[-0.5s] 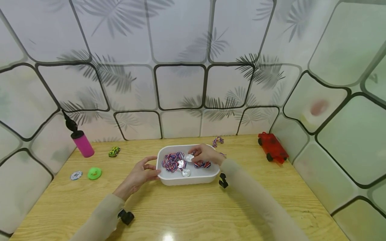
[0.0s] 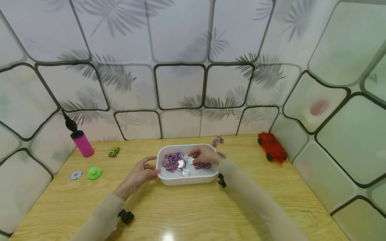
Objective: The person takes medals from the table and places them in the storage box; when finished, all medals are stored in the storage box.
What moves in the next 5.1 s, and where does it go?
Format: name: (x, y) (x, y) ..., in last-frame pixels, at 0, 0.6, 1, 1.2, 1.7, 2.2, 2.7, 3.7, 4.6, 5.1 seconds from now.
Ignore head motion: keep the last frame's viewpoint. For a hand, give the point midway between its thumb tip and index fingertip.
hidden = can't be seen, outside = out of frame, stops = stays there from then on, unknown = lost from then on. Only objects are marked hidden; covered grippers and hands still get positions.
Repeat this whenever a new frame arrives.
silver medal with striped ribbon: (218, 141) (218, 141) (218, 141) (218, 141) (218, 141) (218, 141) (218, 141) (229, 177) (227, 171) (229, 155)
right hand: (191, 160) (193, 157) (196, 156) (200, 155) (213, 152) (225, 158) (228, 170) (228, 179) (225, 171) (229, 154)

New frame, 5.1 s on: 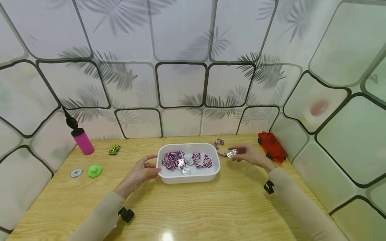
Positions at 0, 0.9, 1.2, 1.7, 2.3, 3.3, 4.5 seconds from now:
silver medal with striped ribbon: (230, 154) (232, 135) (232, 135) (230, 127) (224, 118) (217, 122) (207, 148)
right hand: (229, 153) (230, 134) (230, 133) (229, 127) (224, 116) (216, 122) (206, 147)

